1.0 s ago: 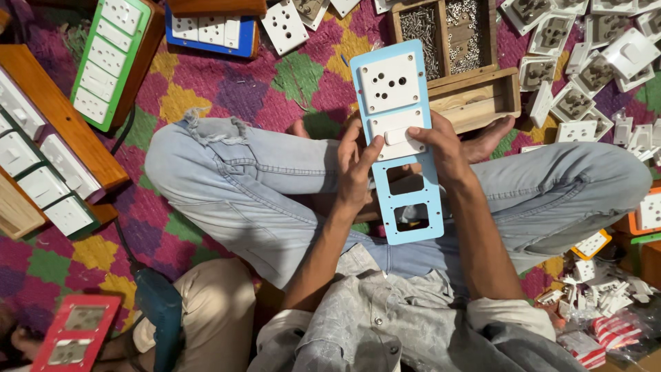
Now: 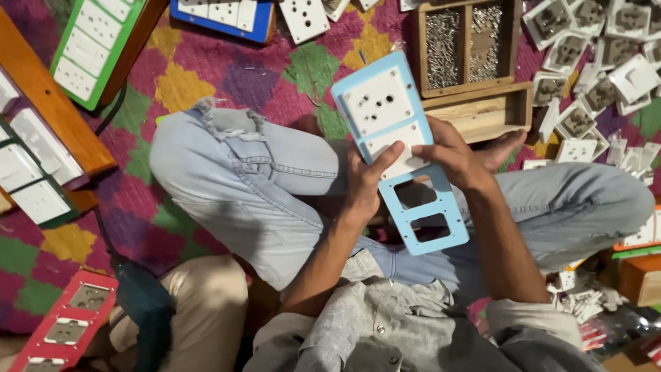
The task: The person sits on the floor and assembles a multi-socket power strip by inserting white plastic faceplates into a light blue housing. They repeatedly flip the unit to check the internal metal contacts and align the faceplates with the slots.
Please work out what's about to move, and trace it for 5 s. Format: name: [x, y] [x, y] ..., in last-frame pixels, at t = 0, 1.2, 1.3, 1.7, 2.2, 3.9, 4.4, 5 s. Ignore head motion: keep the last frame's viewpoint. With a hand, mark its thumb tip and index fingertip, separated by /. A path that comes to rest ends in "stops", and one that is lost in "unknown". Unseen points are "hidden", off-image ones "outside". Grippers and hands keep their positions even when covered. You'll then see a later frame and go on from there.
light blue socket panel with cream back: [400, 154] [395, 142] [392, 139] [387, 135] [386, 136] [402, 138] [397, 139] [395, 138]
white square switch module: hidden [395, 27] [416, 49] [426, 151] [423, 161] [428, 158] stops
left hand: [396, 149]/[391, 131] [389, 135]/[384, 125] [388, 134]/[382, 122] [388, 133]/[384, 121] [379, 130]/[373, 116] [404, 160]/[391, 134] stops
right hand: [417, 149]/[399, 122] [407, 29]/[407, 14] [433, 52]/[428, 36] [433, 149]/[426, 122] [418, 148]/[441, 116] [527, 172]/[572, 126] [435, 186]/[453, 117] [420, 178]/[447, 122]

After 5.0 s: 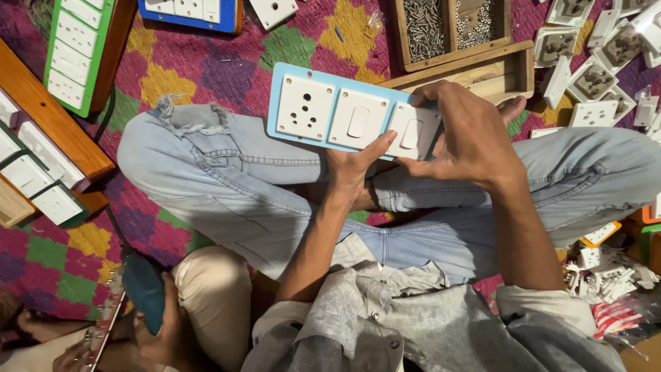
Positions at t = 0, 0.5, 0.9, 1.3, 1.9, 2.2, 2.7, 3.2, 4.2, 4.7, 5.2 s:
light blue socket panel with cream back: [376, 119] [380, 120] [381, 124] [380, 124] [380, 122] [379, 123] [374, 120] [413, 118] [331, 75] [384, 86] [384, 87]
white square switch module: [411, 132] [412, 132] [415, 136] [413, 135] [408, 129] [409, 130] [404, 126] [433, 121] [334, 57] [387, 80] [387, 75]
left hand: [391, 138]/[375, 113] [393, 135]/[378, 114] [395, 139]/[383, 120] [394, 138]/[382, 121] [392, 132]/[379, 122] [393, 134]/[381, 122] [388, 133]/[375, 119] [417, 191]/[406, 160] [329, 113]/[370, 82] [365, 131]/[412, 95] [368, 123]/[407, 96]
right hand: [402, 160]/[427, 96] [424, 122]/[435, 76] [424, 47]/[424, 39] [432, 21]/[440, 21] [414, 114]/[410, 102] [416, 117]/[411, 106] [406, 110]/[415, 97] [450, 78]/[458, 77] [470, 28]/[478, 7] [463, 23]/[460, 17] [463, 46]/[467, 43]

